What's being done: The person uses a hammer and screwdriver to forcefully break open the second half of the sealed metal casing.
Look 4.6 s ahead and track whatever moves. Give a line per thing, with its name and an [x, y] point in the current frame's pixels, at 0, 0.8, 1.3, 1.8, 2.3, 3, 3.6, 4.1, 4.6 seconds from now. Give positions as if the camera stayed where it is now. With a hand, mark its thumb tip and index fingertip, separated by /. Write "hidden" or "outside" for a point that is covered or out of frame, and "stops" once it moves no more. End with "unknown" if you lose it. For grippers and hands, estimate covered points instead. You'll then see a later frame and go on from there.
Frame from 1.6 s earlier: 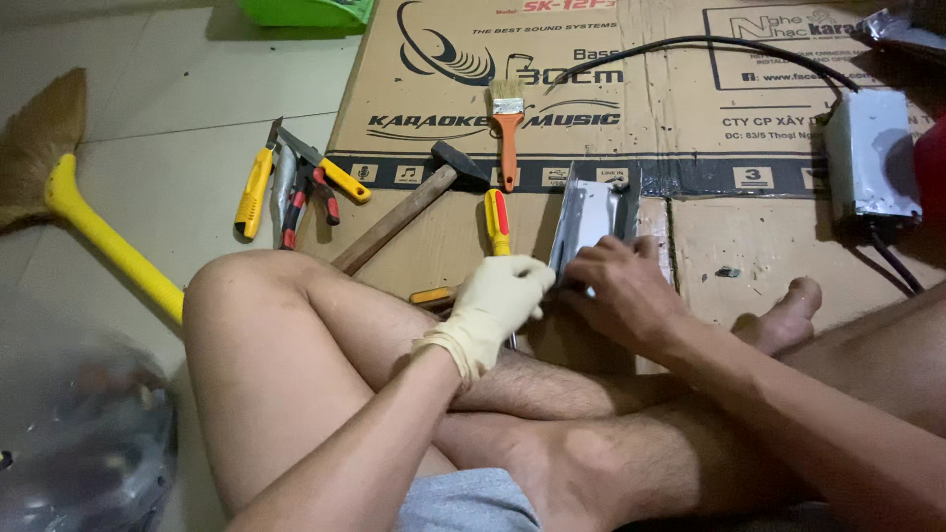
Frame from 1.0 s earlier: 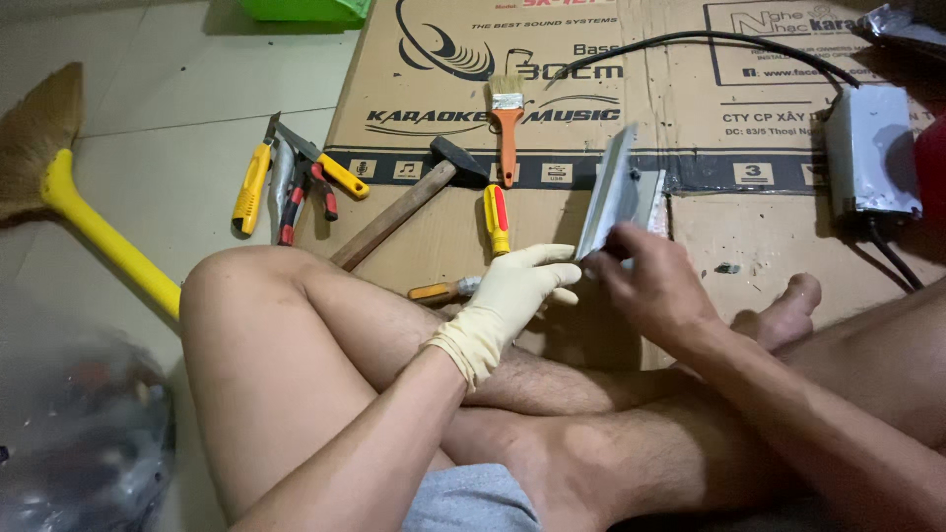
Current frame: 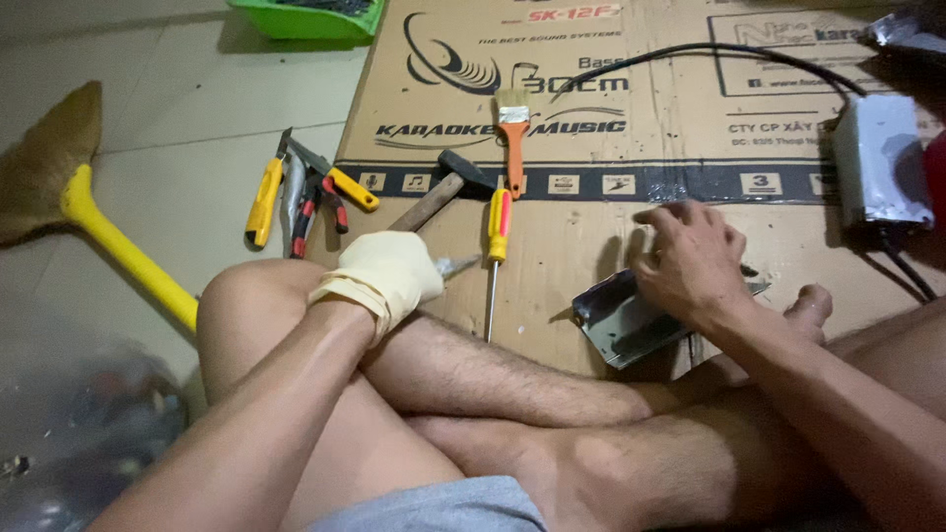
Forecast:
open metal casing half: [650, 310] [634, 290] [630, 288] [638, 286] [648, 290] [637, 289] stops
orange-handled cutter: [448, 266] [559, 289] [561, 287] [561, 283] [560, 286] [568, 280] [596, 273] [520, 259] [512, 298]
left hand: [451, 282]/[433, 283] [541, 292]/[536, 297] [536, 283]/[527, 285] [535, 293]/[535, 305] [549, 297]/[537, 290] [537, 280]/[540, 285] [544, 283]/[535, 286] [471, 267]/[451, 278] [446, 263]/[446, 270]
right hand: [642, 259]/[636, 234] [626, 345]/[606, 253] [608, 349]/[598, 257] [592, 311]/[582, 267] [572, 307]/[570, 289] [592, 358]/[584, 261] [591, 357]/[584, 267] [589, 349]/[587, 262] [589, 349]/[590, 264]

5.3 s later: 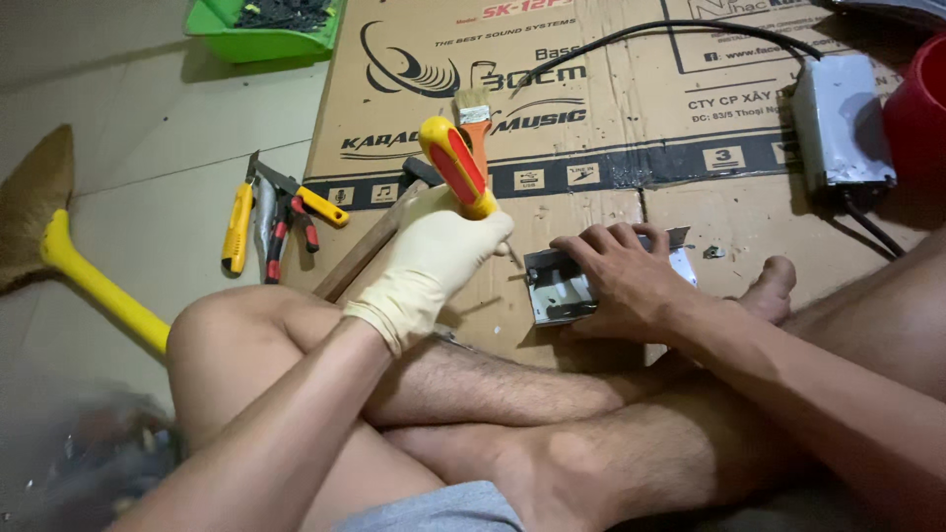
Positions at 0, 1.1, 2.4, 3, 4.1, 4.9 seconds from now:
yellow and red screwdriver: [479, 204] [498, 224] [478, 232] [494, 238] [405, 265] [431, 300]
left hand: [514, 227]/[499, 225] [529, 243]/[514, 243] [521, 248]/[511, 269] [547, 236]/[522, 232] [438, 284]/[427, 278] [444, 323]/[431, 321]
right hand: [568, 343]/[556, 256] [571, 339]/[555, 254] [576, 335]/[554, 255] [578, 335]/[554, 255] [563, 324]/[571, 243] [562, 337]/[552, 255]

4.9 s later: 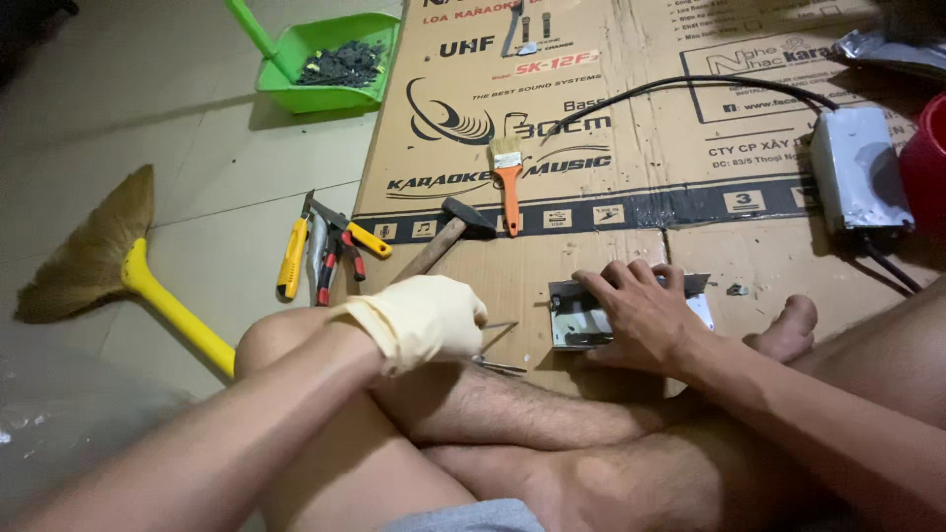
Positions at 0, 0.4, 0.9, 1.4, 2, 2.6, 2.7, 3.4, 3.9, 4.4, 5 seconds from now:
yellow and red screwdriver: [473, 325] [515, 302] [526, 301] [528, 298] [530, 299] [529, 301] [529, 301] [530, 298] [529, 276] [527, 255] [531, 274]
left hand: [481, 348]/[468, 347] [512, 316]/[517, 329] [515, 313]/[506, 321] [517, 307]/[508, 316] [517, 313]/[507, 321] [512, 322]/[504, 326] [514, 316]/[506, 324] [518, 313]/[508, 319] [546, 321]/[536, 315] [539, 280]/[540, 284] [506, 288]/[501, 268]

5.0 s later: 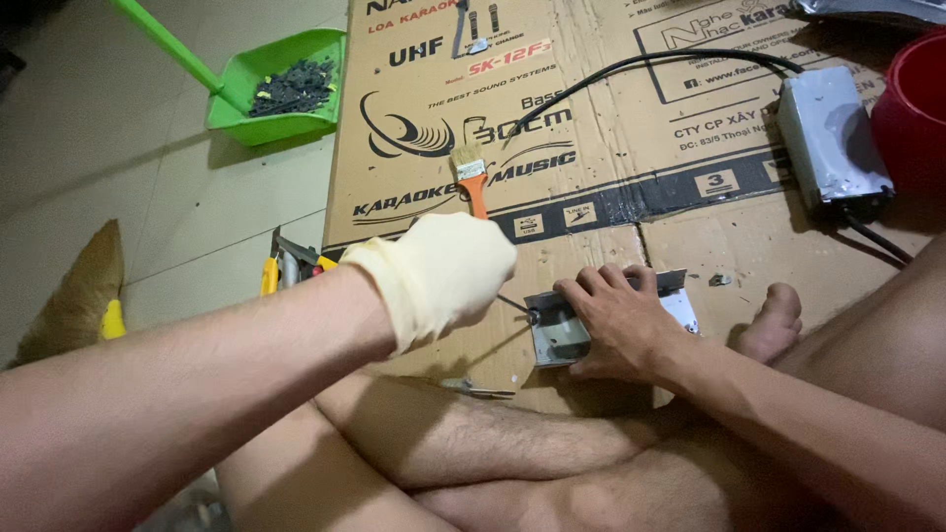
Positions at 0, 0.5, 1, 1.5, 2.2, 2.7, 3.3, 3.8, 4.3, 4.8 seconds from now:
yellow and red screwdriver: [500, 296] [496, 292] [491, 288] [487, 291] [503, 288] [504, 281] [505, 269] [507, 272] [506, 272] [502, 278]
left hand: [475, 316]/[469, 292] [504, 311]/[491, 303] [475, 302]/[479, 290] [493, 286]/[485, 299] [510, 262]/[495, 276] [509, 254]/[515, 253] [511, 243]/[532, 221] [498, 256]/[544, 228] [493, 255]/[553, 222] [515, 245]/[536, 237]
right hand: [576, 382]/[565, 304] [576, 377]/[566, 311] [575, 378]/[566, 310] [575, 378]/[564, 308] [560, 385]/[560, 306] [511, 314]/[519, 312] [521, 309]/[523, 306] [515, 312]/[524, 307] [519, 312]/[520, 299] [520, 310]/[526, 296]

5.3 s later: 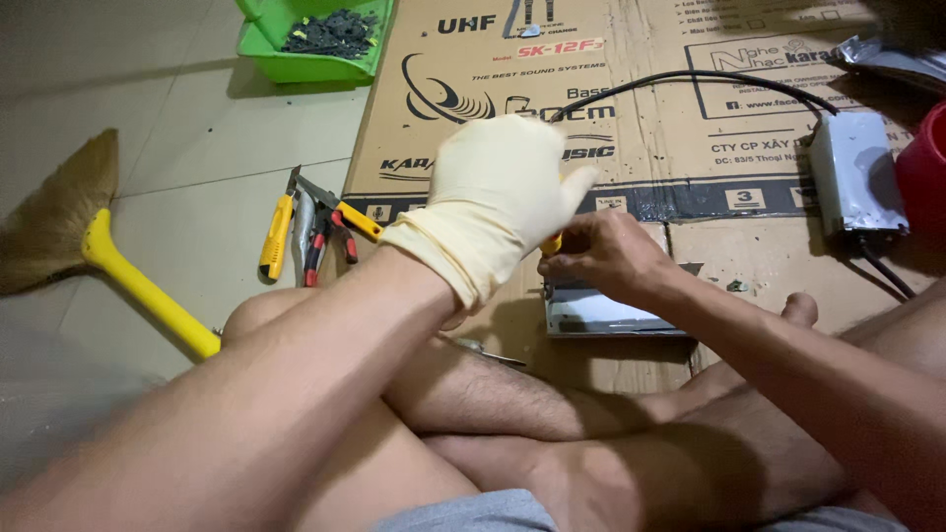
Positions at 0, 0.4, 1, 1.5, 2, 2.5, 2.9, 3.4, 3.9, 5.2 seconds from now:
yellow and red screwdriver: [551, 241] [559, 229] [553, 235] [552, 232] [546, 230] [532, 212] [496, 232] [479, 278] stops
left hand: [585, 178]/[555, 183] [579, 196]/[552, 192] [565, 204]/[591, 189] [554, 199]/[593, 183] [551, 213]/[586, 177] [562, 202]/[549, 186] [505, 254]/[511, 229] [491, 328]/[506, 322] [486, 342]/[502, 333] [503, 332]/[503, 331]
right hand: [542, 275]/[544, 265] [548, 278]/[547, 266] [545, 279]/[545, 263] [541, 274]/[542, 268] [543, 273]/[537, 260] [560, 272]/[565, 264] [548, 294]/[563, 292] [550, 299]/[566, 303] [604, 262]/[600, 272] [714, 226]/[711, 221]

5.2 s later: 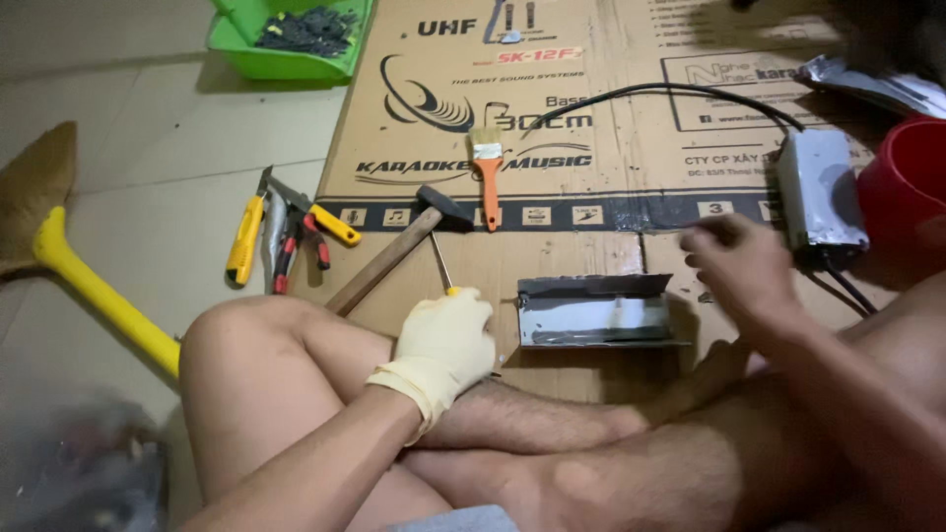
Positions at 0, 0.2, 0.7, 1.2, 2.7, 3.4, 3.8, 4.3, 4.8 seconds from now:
open metal casing half: [594, 312] [593, 312] [594, 312] [591, 314] [600, 280] [572, 291] [634, 261] [626, 265] [625, 267]
yellow and red screwdriver: [451, 290] [447, 293] [447, 293] [447, 293] [442, 273] [496, 313] [555, 309] [590, 326] [592, 313]
left hand: [480, 342]/[480, 340] [520, 310]/[515, 326] [530, 305]/[516, 303] [524, 311]/[522, 322] [467, 309]/[445, 303] [507, 298]/[511, 273] [555, 325]/[566, 303] [575, 354]/[586, 356] [582, 328]/[600, 338]
right hand: [688, 239]/[686, 233] [607, 299]/[605, 250] [600, 324]/[601, 281] [599, 325]/[604, 284] [634, 279]/[642, 288] [588, 306]/[607, 309] [633, 259]/[659, 264] [649, 281]/[667, 279] [649, 279]/[660, 288]

